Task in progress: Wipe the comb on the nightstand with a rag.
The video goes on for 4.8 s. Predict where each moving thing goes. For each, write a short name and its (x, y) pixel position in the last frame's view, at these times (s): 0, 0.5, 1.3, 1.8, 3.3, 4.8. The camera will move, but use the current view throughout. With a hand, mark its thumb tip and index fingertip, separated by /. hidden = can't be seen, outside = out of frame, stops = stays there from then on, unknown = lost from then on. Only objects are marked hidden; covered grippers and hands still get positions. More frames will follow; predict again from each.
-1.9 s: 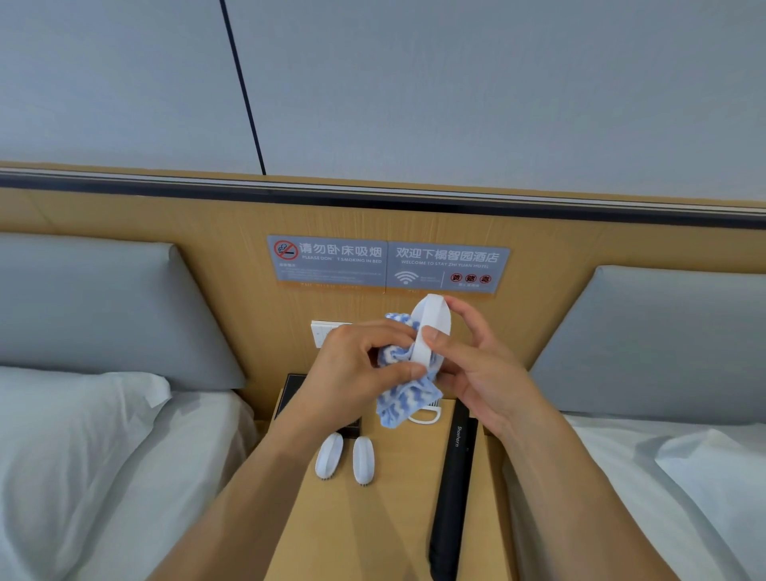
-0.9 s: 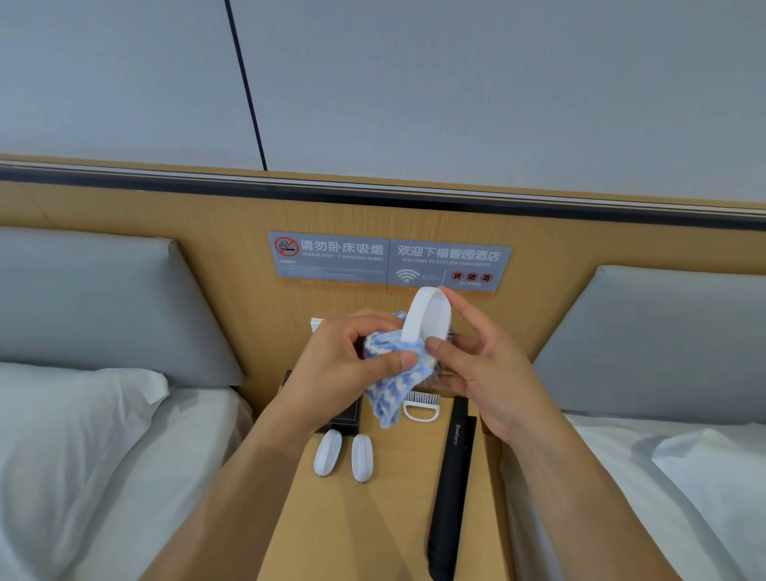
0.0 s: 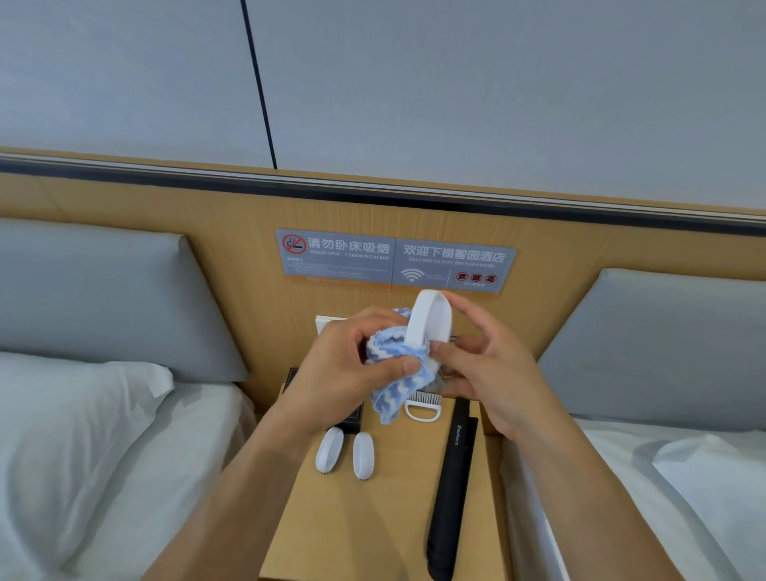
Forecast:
blue and white patterned rag: (396, 365) (386, 348) (390, 362) (390, 370) (291, 483) (331, 446)
white brush with loop handle: (430, 329) (421, 336) (420, 342) (421, 348) (317, 494) (325, 514)
white brush with loop handle: (423, 406) (423, 406) (423, 406) (423, 406) (423, 406) (396, 429)
left hand: (415, 364)/(416, 344) (400, 315)/(401, 329) (409, 339)/(407, 342) (406, 392)/(408, 373) (295, 482)/(290, 467) (332, 442)/(332, 424)
right hand: (424, 348)/(433, 294) (420, 352)/(432, 263) (415, 369)/(418, 332) (424, 367)/(428, 350) (323, 520)/(335, 513) (397, 431)/(403, 430)

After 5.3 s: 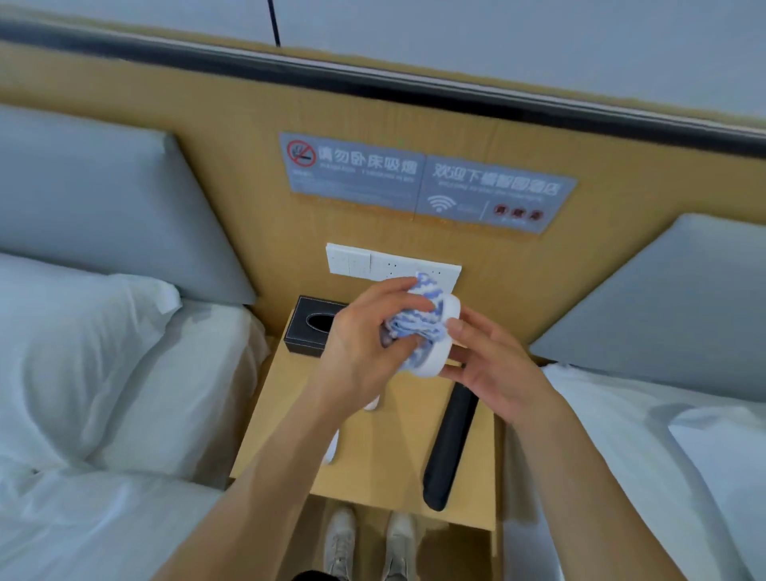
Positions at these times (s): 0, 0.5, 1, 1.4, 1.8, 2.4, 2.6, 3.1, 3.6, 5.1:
blue and white patterned rag: (415, 319) (442, 296) (421, 326) (452, 289) (432, 338) (420, 318) (399, 285) (422, 275) (459, 285) (462, 337)
white brush with loop handle: (438, 337) (460, 318) (464, 306) (471, 303) (483, 310) (461, 279) (451, 293) (437, 326) (469, 315) (505, 298)
left hand: (409, 342)/(425, 307) (438, 299)/(462, 272) (429, 322)/(454, 323) (453, 278)/(482, 267) (427, 338)/(472, 323) (437, 300)/(438, 266) (402, 282)/(432, 247) (423, 277)/(439, 263) (428, 304)/(475, 284) (491, 345)/(495, 298)
right hand: (442, 324)/(428, 312) (467, 290)/(439, 279) (473, 278)/(452, 245) (482, 263)/(448, 253) (489, 276)/(461, 273) (476, 260)/(460, 254) (443, 283)/(445, 279) (438, 321)/(440, 270) (476, 292)/(459, 267) (503, 285)/(499, 253)

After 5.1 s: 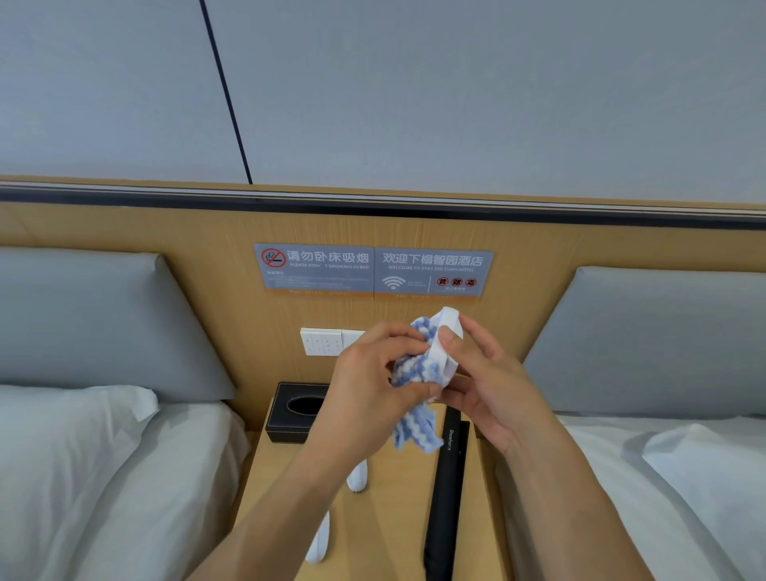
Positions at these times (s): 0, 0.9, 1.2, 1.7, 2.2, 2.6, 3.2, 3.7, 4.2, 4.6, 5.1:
blue and white patterned rag: (415, 383) (409, 384) (396, 371) (391, 365) (380, 354) (379, 360) (383, 376) (344, 407) (311, 452) (306, 485) (331, 470)
white brush with loop handle: (444, 347) (435, 334) (423, 336) (424, 343) (417, 351) (412, 356) (415, 356) (379, 444) (354, 513) (345, 513) (355, 513)
left hand: (439, 387)/(435, 348) (426, 362)/(422, 353) (413, 340)/(407, 342) (414, 347)/(411, 341) (399, 313)/(387, 335) (403, 324)/(391, 334) (391, 393)/(397, 370) (338, 417)/(343, 395) (309, 452)/(308, 434) (303, 483)/(300, 466) (325, 474)/(327, 454)
right hand: (436, 336)/(437, 314) (434, 346)/(437, 307) (425, 352)/(425, 296) (421, 350)/(419, 304) (420, 353)/(403, 297) (412, 360)/(409, 305) (417, 361)/(417, 331) (390, 452)/(392, 446) (363, 526)/(372, 517) (353, 532)/(363, 525) (405, 495)/(407, 496)

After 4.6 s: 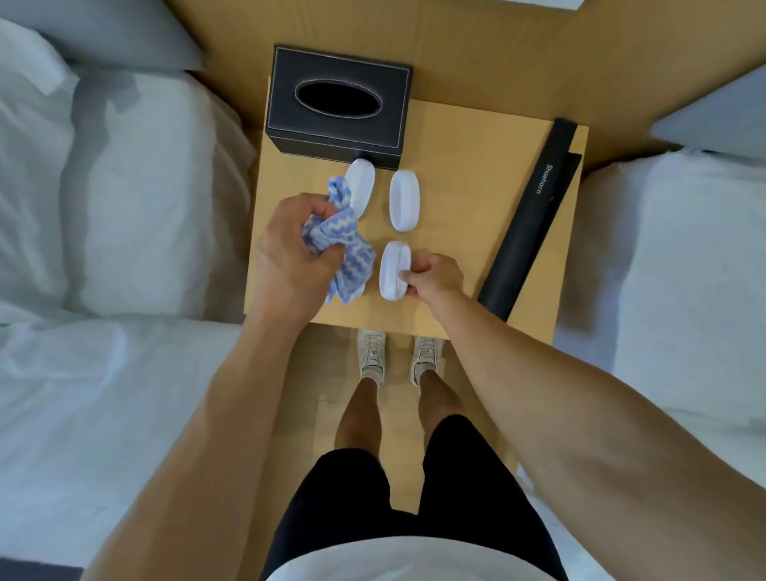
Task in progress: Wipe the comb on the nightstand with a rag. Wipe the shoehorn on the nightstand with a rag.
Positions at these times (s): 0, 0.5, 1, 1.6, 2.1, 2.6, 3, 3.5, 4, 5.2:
blue and white patterned rag: (341, 240) (381, 220) (420, 240) (466, 235) (754, 131) hidden hidden hidden hidden hidden
long black shoehorn: (528, 224) (528, 224) (525, 230) (566, 224) outside hidden hidden hidden hidden hidden
left hand: (336, 235)/(331, 211) (370, 225)/(375, 196) (408, 246)/(420, 221) (455, 243)/(471, 213) (717, 148)/outside unknown
right hand: (397, 276)/(410, 272) (469, 246)/(472, 248) (510, 258)/(536, 260) (537, 271)/(554, 261) (674, 235)/(750, 171) unknown

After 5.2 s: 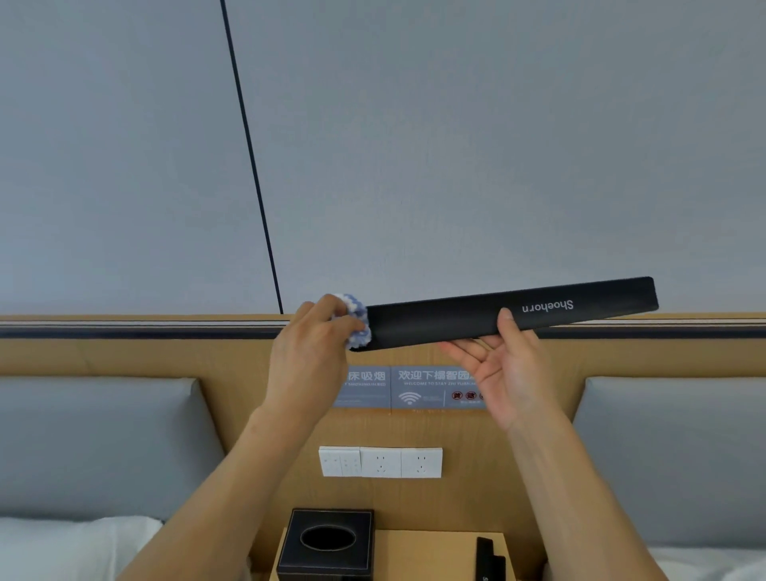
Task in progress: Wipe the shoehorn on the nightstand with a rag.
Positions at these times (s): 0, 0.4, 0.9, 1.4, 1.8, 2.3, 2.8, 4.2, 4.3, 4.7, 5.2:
blue and white patterned rag: (353, 321) (376, 320) (423, 321) (408, 310) (417, 313) (420, 307) (356, 308) (437, 289) (429, 260) (429, 229) (459, 380)
long black shoehorn: (493, 314) (468, 316) (481, 313) (466, 333) (474, 343) (462, 349) (486, 343) (434, 362) (430, 368) (432, 376) (454, 427)
left hand: (332, 345)/(355, 335) (358, 345)/(380, 327) (403, 329)/(433, 319) (405, 324)/(416, 307) (416, 331)/(425, 312) (417, 323)/(424, 304) (357, 322)/(356, 305) (431, 303)/(446, 291) (429, 272)/(440, 260) (425, 242)/(440, 224) (439, 393)/(462, 395)
right hand: (495, 311)/(482, 302) (467, 314)/(452, 310) (457, 323)/(450, 297) (448, 326)/(440, 323) (458, 338)/(449, 334) (457, 354)/(430, 359) (483, 345)/(460, 348) (423, 388)/(417, 355) (422, 392)/(414, 361) (425, 395)/(416, 365) (450, 431)/(441, 404)

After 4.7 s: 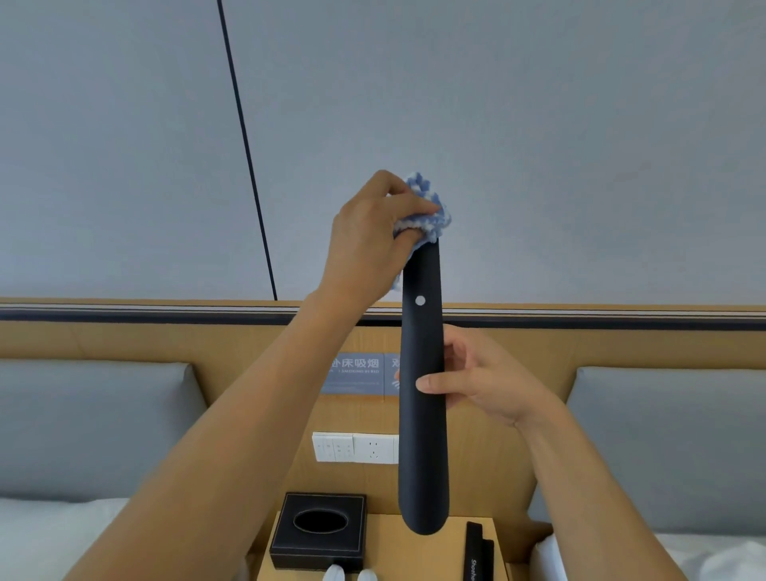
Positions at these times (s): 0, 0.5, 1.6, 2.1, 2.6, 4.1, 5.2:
blue and white patterned rag: (423, 213) (449, 366) (373, 511) (362, 553) (373, 550) (435, 473) (410, 192)
long black shoehorn: (423, 362) (442, 414) (413, 576) (392, 577) (403, 580) stops
long black shoehorn: (473, 556) (473, 556) (473, 556) (473, 556) (473, 556) (487, 455) (408, 330)
left hand: (418, 227)/(433, 209) (429, 379)/(453, 381) (371, 528)/(375, 506) (357, 564)/(362, 543) (369, 561)/(372, 543) (431, 482)/(441, 461) (399, 196)/(410, 191)
right hand: (415, 380)/(407, 351) (440, 416)/(431, 389) outside outside outside (503, 489)/(511, 464) (404, 359)/(418, 309)

